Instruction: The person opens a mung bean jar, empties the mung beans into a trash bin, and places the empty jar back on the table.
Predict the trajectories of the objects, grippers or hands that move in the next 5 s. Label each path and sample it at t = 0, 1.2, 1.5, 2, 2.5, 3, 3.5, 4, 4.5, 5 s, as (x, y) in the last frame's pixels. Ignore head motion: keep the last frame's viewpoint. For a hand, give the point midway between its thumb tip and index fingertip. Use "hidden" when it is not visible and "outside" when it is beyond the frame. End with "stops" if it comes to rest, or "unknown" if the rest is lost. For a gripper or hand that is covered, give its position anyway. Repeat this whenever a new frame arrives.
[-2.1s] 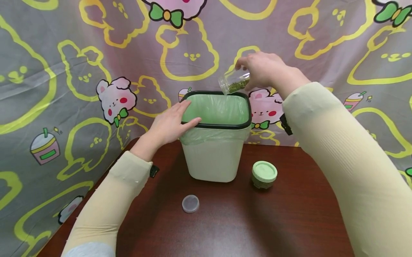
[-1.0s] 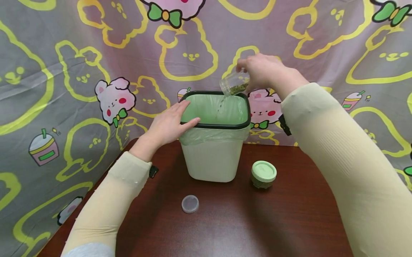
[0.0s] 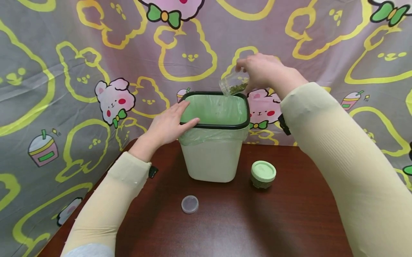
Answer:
clear plastic jar: (235, 83) (235, 77) (235, 81) (236, 79) (236, 80) (236, 80) (236, 79) (235, 75) stops
right hand: (240, 82) (241, 74) (242, 78) (245, 75) (244, 75) (245, 72) (244, 72) (244, 71) (244, 64) (244, 65)

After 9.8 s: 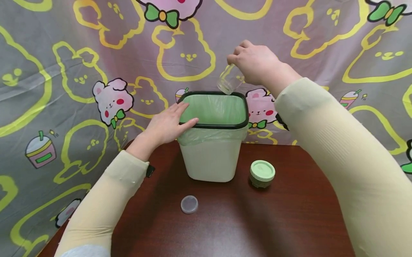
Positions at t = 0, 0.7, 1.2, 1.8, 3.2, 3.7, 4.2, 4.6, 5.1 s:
clear plastic jar: (231, 78) (233, 72) (239, 68) (267, 64) (312, 145) (309, 159) (306, 164) (302, 167) (303, 171)
right hand: (239, 67) (239, 70) (242, 73) (264, 67) (310, 146) (305, 163) (304, 167) (299, 172) (298, 175)

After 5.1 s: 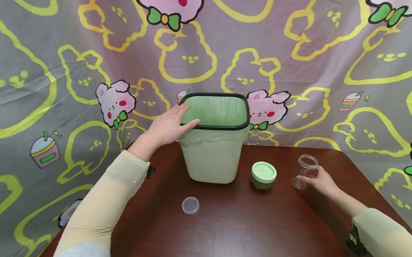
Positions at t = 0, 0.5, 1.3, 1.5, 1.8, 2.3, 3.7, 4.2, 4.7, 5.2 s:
right hand: (300, 177) (303, 175) (317, 165) (323, 163) (327, 157) (314, 143) (269, 178) (264, 178) (264, 176) (266, 172)

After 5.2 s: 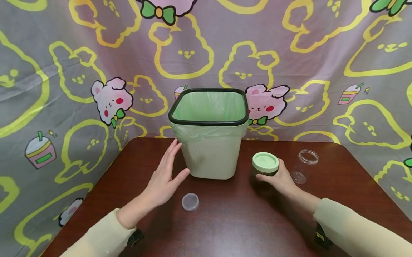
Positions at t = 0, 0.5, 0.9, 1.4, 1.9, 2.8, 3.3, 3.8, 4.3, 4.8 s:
mung bean jar with green lid: (265, 167) (273, 162) (273, 159) (263, 160) (258, 160) (255, 160) stops
left hand: (185, 156) (196, 152) (213, 154) (235, 150) (244, 148) (249, 157) (248, 156) (247, 156) (250, 159) (250, 158)
right hand: (265, 168) (272, 163) (271, 160) (261, 163) (258, 162) stops

